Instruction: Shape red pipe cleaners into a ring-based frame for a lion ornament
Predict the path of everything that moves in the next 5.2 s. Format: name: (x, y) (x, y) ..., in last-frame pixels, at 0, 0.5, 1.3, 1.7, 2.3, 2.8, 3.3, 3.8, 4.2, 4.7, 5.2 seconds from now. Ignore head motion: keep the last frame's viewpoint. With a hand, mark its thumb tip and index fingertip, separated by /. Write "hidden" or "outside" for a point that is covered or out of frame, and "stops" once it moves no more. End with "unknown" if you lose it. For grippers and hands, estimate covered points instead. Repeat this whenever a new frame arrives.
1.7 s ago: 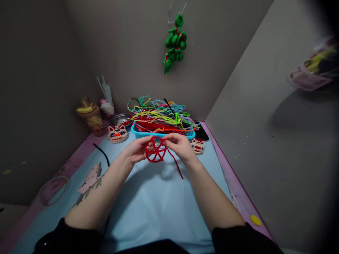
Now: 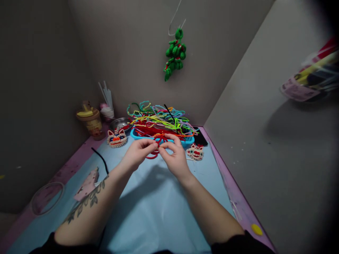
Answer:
red pipe cleaner ring frame: (157, 147) (158, 151) (162, 150) (160, 153) (161, 156) (161, 149) (160, 154) (160, 148) (164, 147) (162, 152) (162, 158)
left hand: (159, 145)/(158, 148) (159, 150)/(158, 155) (161, 151)/(162, 153) (160, 150)/(158, 155) (162, 151)/(159, 156) (159, 149)/(159, 152) (161, 151)/(160, 155) (156, 145)/(157, 148) (152, 140)/(159, 142) (153, 147)/(155, 143) (155, 148)/(153, 149)
right hand: (161, 147)/(159, 150) (163, 149)/(157, 149) (166, 147)/(161, 150) (165, 149)/(160, 147) (164, 150)/(161, 151) (164, 146)/(162, 146) (164, 148)/(161, 149) (174, 138)/(170, 130) (170, 141)/(169, 144) (168, 146)/(166, 149) (165, 149)/(163, 151)

